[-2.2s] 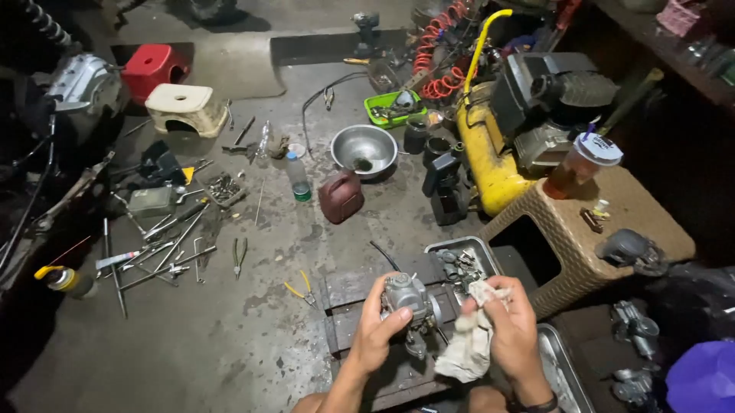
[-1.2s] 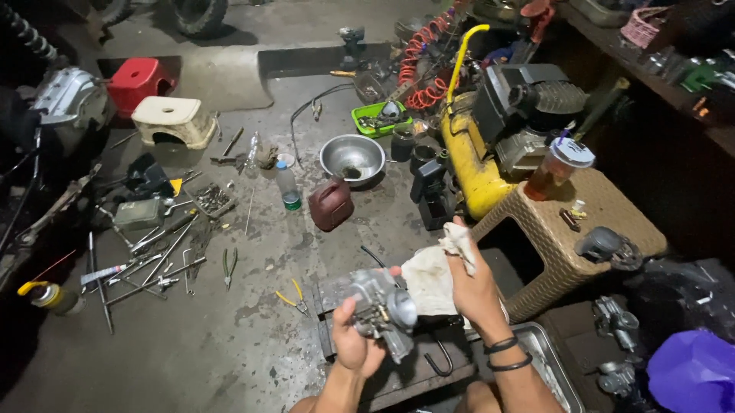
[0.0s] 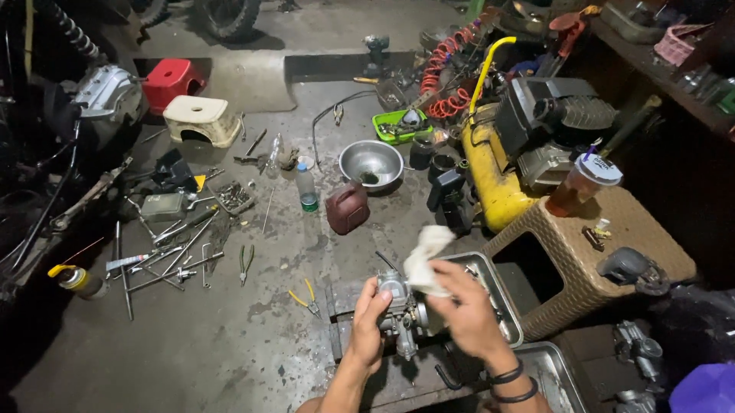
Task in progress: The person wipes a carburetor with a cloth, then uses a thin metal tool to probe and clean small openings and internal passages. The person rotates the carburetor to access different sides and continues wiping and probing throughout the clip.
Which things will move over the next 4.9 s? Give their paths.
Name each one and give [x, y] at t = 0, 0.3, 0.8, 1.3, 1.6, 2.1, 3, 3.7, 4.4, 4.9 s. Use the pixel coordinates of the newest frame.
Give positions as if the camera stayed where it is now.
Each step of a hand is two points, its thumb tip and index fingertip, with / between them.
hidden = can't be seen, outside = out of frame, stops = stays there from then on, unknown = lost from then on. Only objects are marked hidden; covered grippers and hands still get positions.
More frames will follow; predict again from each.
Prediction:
silver metal carburetor: [401, 310] [397, 318] [394, 314] [398, 309] [398, 318] [396, 329] [392, 309] [397, 311] [392, 318] [392, 326]
white cloth rag: [426, 260] [404, 278] [409, 288] [422, 298] [424, 314] [413, 300] [410, 301] [418, 305] [414, 309] [410, 316]
left hand: [388, 292]/[394, 286] [388, 293]/[393, 287] [393, 297]/[394, 292] [409, 311]/[400, 297] [405, 310]/[403, 304] [397, 302]/[398, 301] [399, 312]/[400, 285] [410, 327]/[404, 287] [415, 326]/[409, 286] [424, 336]/[419, 302]
right hand: [429, 295]/[420, 275] [416, 304]/[413, 293] [417, 307]/[418, 303] [423, 311]/[428, 309] [424, 312]/[420, 308] [420, 297]/[421, 301] [410, 319]/[413, 292] [425, 325]/[426, 311] [423, 333]/[410, 319] [418, 326]/[419, 324]

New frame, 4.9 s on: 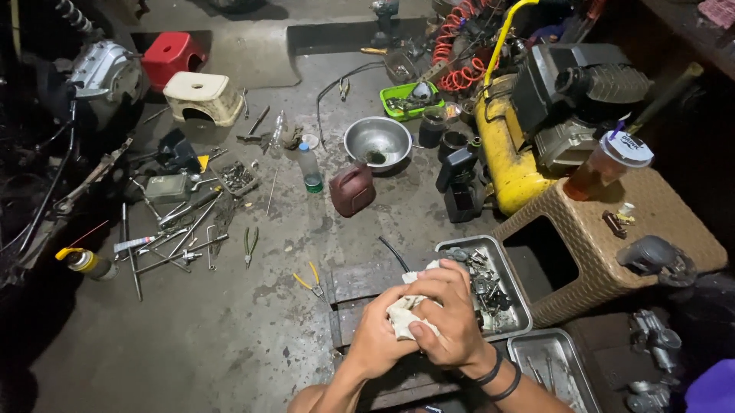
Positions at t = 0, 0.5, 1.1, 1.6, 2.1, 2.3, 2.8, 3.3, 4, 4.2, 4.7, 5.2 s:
silver metal carburetor: [392, 319] [399, 311] [399, 315] [422, 305] [416, 298] [416, 295] [411, 294] [378, 305] [364, 296] [357, 297] [361, 298] [368, 296]
white cloth rag: [409, 312] [428, 298] [424, 299] [473, 289] [440, 317] [435, 294] [455, 287] [449, 305] [428, 300] [409, 311] [408, 332] [413, 329]
left hand: [425, 331]/[421, 293] [427, 330]/[412, 286] [425, 334]/[410, 285] [432, 332]/[414, 280] [424, 319]/[407, 273] [436, 313]/[401, 270] [418, 327]/[397, 264] [367, 321]/[362, 257] [333, 300]/[343, 253] [334, 305]/[341, 256] [349, 309]/[349, 256] [357, 308]/[357, 254]
right hand: [417, 324]/[419, 319] [435, 300]/[424, 288] [427, 312]/[417, 293] [513, 253]/[472, 254] [426, 287]/[421, 260] [433, 268]/[409, 265] [443, 287]/[431, 257] [468, 278]/[431, 255] [431, 299]/[419, 275] [404, 322]/[394, 290] [403, 377]/[394, 320] [409, 346]/[401, 312]

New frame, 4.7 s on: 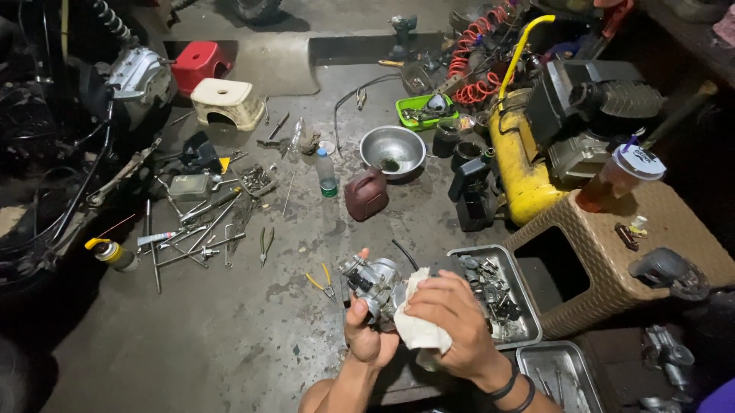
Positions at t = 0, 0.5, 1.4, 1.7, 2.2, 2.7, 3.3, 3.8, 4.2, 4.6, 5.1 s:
silver metal carburetor: [376, 291] [382, 291] [389, 292] [397, 291] [404, 296] [404, 294] [402, 295] [401, 292] [400, 296] [404, 299] [407, 304]
white cloth rag: [420, 324] [425, 321] [428, 327] [430, 333] [438, 329] [431, 336] [436, 322] [434, 323] [436, 319] [439, 323] [443, 326]
left hand: [364, 301]/[365, 252] [373, 300]/[372, 251] [388, 312]/[386, 257] [401, 314]/[396, 258] [404, 318]/[403, 263] [405, 310]/[389, 249] [399, 303]/[385, 249] [403, 302]/[383, 250] [401, 304]/[384, 249] [401, 305]/[387, 251] [404, 308]/[396, 255]
right hand: [415, 363]/[407, 312] [421, 336]/[414, 305] [429, 341]/[418, 315] [430, 345]/[427, 325] [441, 339]/[439, 317] [429, 337]/[433, 328] [431, 309]/[430, 311] [430, 316]/[432, 315] [429, 318]/[433, 310] [437, 323]/[435, 309] [437, 321]/[442, 313]

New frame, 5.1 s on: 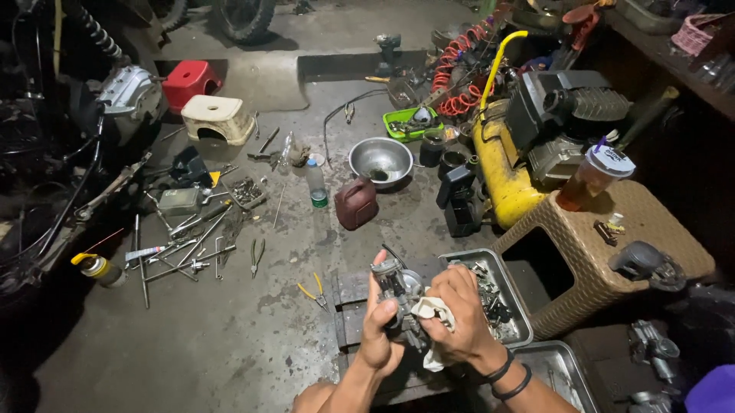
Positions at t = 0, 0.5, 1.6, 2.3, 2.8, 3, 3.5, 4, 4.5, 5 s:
white cloth rag: [433, 318] [431, 323] [432, 326] [436, 326] [448, 315] [466, 292] [445, 312] [445, 323] [416, 325] [424, 348]
left hand: [394, 301]/[385, 252] [399, 302]/[389, 253] [401, 302]/[389, 254] [400, 305]/[390, 255] [389, 305]/[382, 254] [382, 314]/[386, 261] [387, 324]/[388, 261] [370, 299]/[384, 258] [380, 293]/[390, 265] [400, 297]/[406, 272]
right hand: [426, 313]/[432, 306] [434, 324]/[430, 315] [433, 326]/[430, 319] [438, 310]/[436, 315] [450, 284]/[447, 289] [482, 264]/[475, 256] [445, 295]/[434, 281] [445, 297]/[442, 283] [412, 325]/[405, 303] [417, 341]/[417, 325]

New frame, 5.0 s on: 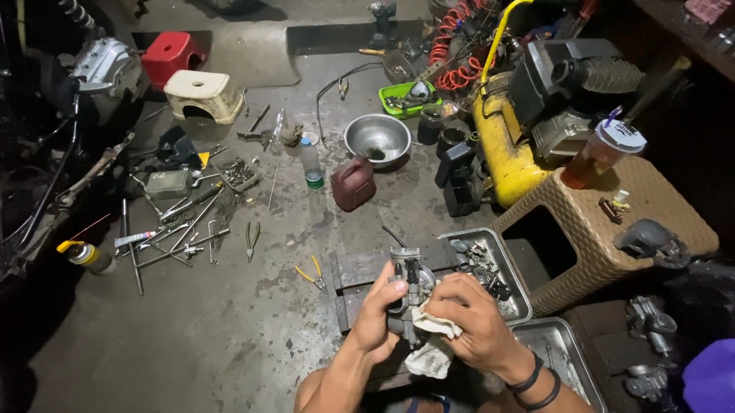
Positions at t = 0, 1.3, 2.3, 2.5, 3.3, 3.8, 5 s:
white cloth rag: [432, 335] [430, 318] [434, 324] stops
left hand: [404, 282]/[409, 255] [397, 274]/[381, 262] [397, 274]/[405, 259] [397, 272]/[403, 258] [398, 272]/[398, 267] [397, 272]/[393, 274] [388, 270]/[396, 263]
right hand: [425, 329]/[424, 311] [422, 309]/[421, 292] [425, 310]/[432, 295] [425, 309]/[431, 293] [426, 307]/[432, 294] [426, 307]/[432, 295] [429, 295]/[426, 290]

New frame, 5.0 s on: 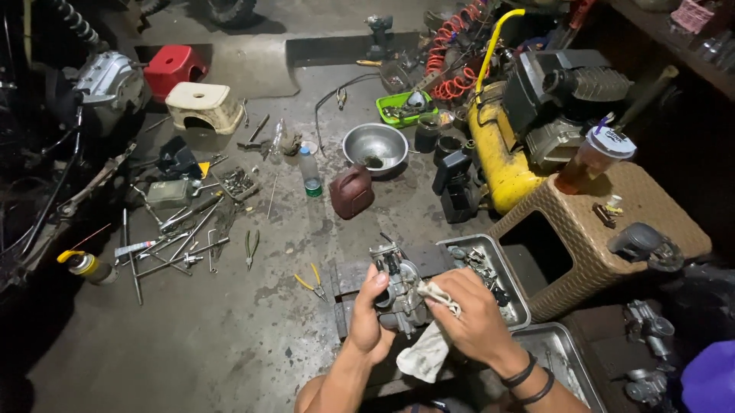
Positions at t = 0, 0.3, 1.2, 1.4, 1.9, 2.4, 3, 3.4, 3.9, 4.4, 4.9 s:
silver metal carburetor: [397, 288] [397, 288] [397, 288] [397, 288] [399, 292] [390, 287] [399, 293] [409, 307] [426, 318] [432, 292] [412, 288]
white cloth rag: [430, 332] [422, 324] [424, 327] [424, 316] [426, 332] [457, 298] [452, 310] [443, 335] [465, 348] [455, 329] [469, 283]
left hand: [386, 275]/[394, 268] [388, 275]/[390, 267] [387, 274]/[390, 267] [386, 278]/[376, 266] [389, 284]/[397, 253] [369, 283]/[391, 249] [364, 272]/[401, 253] [381, 296]/[408, 265] [388, 286]/[436, 268] [397, 279]/[424, 269] [388, 277]/[429, 275]
right hand: [427, 300]/[424, 295] [421, 314]/[416, 302] [425, 302]/[421, 296] [424, 312]/[417, 304] [431, 301]/[425, 298] [479, 260]/[472, 263] [470, 285]/[446, 280] [441, 303]/[442, 288] [460, 313]/[458, 316] [470, 281]/[467, 299] [499, 252]/[497, 250]

